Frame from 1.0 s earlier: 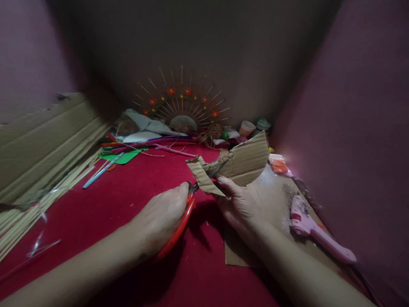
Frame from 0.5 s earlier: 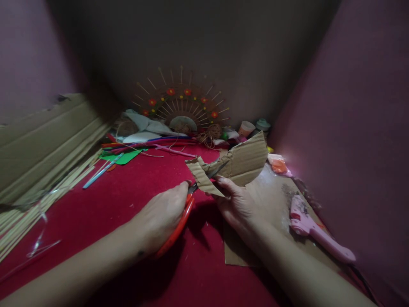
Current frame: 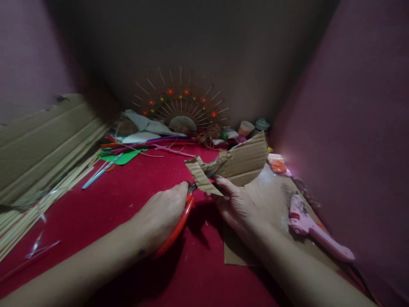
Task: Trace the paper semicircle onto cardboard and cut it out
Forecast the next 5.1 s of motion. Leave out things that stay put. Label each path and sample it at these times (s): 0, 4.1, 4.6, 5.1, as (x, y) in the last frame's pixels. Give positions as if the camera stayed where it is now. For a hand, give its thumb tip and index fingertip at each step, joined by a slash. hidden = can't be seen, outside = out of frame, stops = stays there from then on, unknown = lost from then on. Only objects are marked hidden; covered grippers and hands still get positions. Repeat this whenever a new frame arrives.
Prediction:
red and yellow scissors: (190, 194) hidden (187, 202) (187, 198)
cardboard semicircle: (242, 164) (222, 180) (225, 177) (228, 176)
angular cardboard scrap: (201, 176) (190, 192) (191, 188) (193, 183)
right hand: (214, 177)/(217, 170) (228, 168)/(231, 161) (229, 166)/(233, 160) (233, 163)/(237, 156)

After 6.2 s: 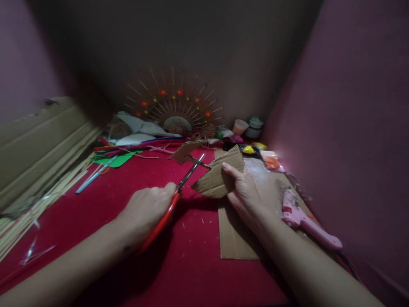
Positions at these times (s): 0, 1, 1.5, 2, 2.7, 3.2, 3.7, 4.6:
cardboard semicircle: (219, 177) (224, 173) (211, 183) (211, 182) (211, 181) (210, 174) (212, 174) (211, 177)
angular cardboard scrap: (185, 153) (204, 158) stops
right hand: (223, 165)/(227, 157) (229, 160)/(231, 156) (217, 168)/(218, 160) (216, 169)/(219, 163) (215, 167)/(217, 163) (214, 164)/(208, 163) (215, 165)/(211, 162) (214, 166)/(209, 168)

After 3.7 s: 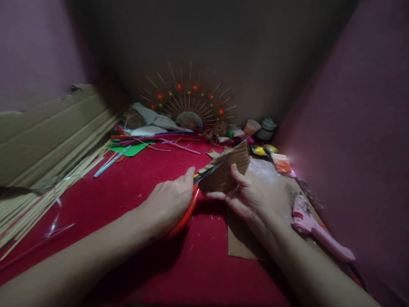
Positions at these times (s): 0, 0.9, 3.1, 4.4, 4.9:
red and yellow scissors: (196, 183) (195, 186) hidden (196, 197) (197, 195)
cardboard semicircle: (225, 171) (223, 174) (219, 174) (222, 180) (220, 183)
left hand: (189, 195)/(193, 173) (185, 194)/(188, 183) unknown
right hand: (230, 163)/(224, 160) (228, 164)/(222, 165) (237, 160)/(232, 157) (236, 161)/(231, 162) (233, 164)/(221, 165)

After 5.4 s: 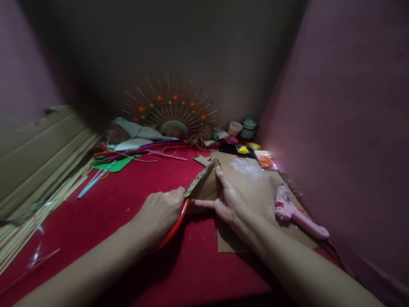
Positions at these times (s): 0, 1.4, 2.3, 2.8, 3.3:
red and yellow scissors: (187, 201) (182, 203) (186, 193) (150, 171) hidden
cardboard semicircle: (206, 188) (200, 197) (195, 206) (197, 205) (198, 209)
thin cardboard strip: (199, 179) (194, 184) (183, 176) (172, 172) (170, 175)
left hand: (179, 201)/(180, 200) (181, 204)/(182, 204) (190, 193)/(184, 204) (159, 178)/(148, 185) (150, 175)/(146, 176)
right hand: (215, 167)/(206, 169) (209, 176)/(206, 173) (207, 179)/(204, 177) (209, 175)/(210, 174) (212, 179)/(211, 177)

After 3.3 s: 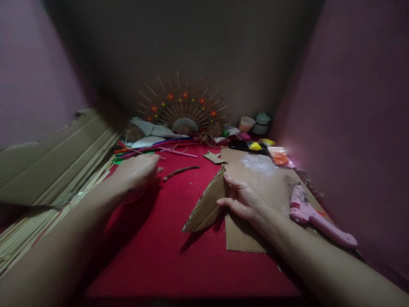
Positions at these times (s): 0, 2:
cardboard semicircle: (207, 205) (216, 187)
left hand: (162, 171)/(159, 171) (204, 196)/(202, 195)
right hand: (221, 176)/(220, 174) (227, 170)/(230, 169)

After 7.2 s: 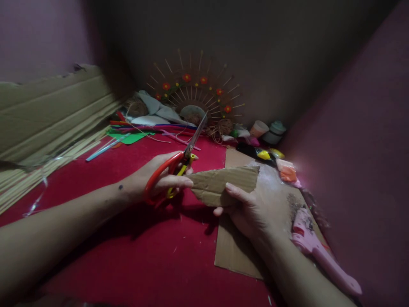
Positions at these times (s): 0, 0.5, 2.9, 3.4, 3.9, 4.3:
red and yellow scissors: (186, 155) (181, 159) (181, 171) (182, 173) (183, 175) (184, 177)
cardboard semicircle: (222, 185) (228, 181) (236, 176) stops
left hand: (195, 182)/(187, 173) (185, 174)/(188, 168) (183, 171)/(188, 174) unknown
right hand: (224, 185)/(222, 173) (231, 181)/(236, 166) (236, 177)/(243, 168) (235, 178)/(240, 166) (234, 178)/(238, 167) (233, 181)/(236, 170)

